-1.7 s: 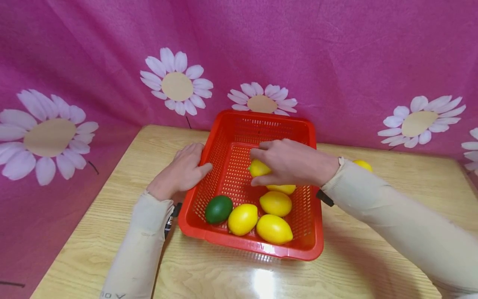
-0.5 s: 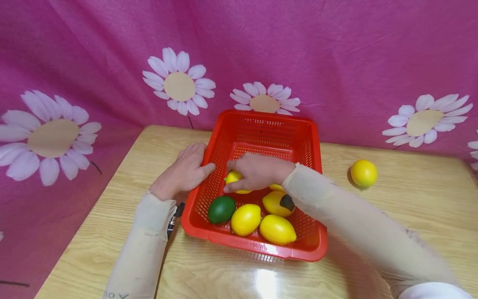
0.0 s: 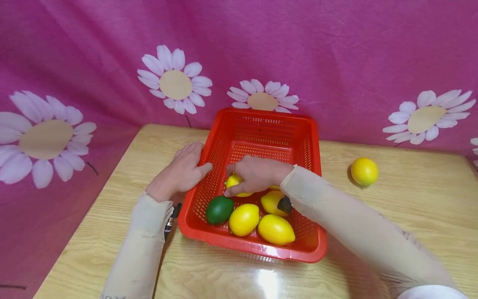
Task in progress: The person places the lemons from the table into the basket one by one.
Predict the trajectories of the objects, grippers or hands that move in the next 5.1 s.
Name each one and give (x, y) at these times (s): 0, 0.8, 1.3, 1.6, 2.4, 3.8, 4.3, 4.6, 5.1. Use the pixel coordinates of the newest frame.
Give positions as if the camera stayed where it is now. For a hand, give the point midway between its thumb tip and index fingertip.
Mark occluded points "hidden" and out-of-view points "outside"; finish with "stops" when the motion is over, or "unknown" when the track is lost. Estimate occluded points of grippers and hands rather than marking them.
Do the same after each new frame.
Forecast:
yellow lemon: (239, 185) (243, 190) (243, 191) (256, 197) stops
right hand: (230, 189) (233, 193) (234, 189) (236, 184) (273, 165) (344, 155) (349, 162) stops

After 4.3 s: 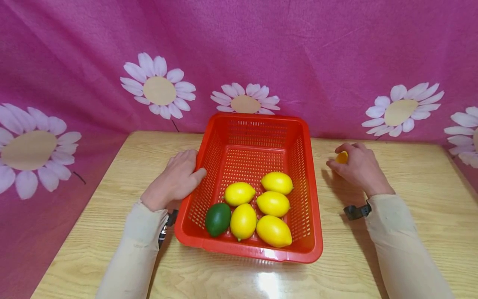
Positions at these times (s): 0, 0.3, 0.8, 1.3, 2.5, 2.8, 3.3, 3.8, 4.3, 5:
yellow lemon: (344, 161) (342, 164) (342, 163) (342, 162) (342, 166) (343, 167) (340, 165) (337, 159) (335, 154) (332, 151)
right hand: (332, 157) (335, 158) (333, 159) (331, 159) (328, 162) (331, 165) (329, 162) (325, 156) (323, 152) (319, 148)

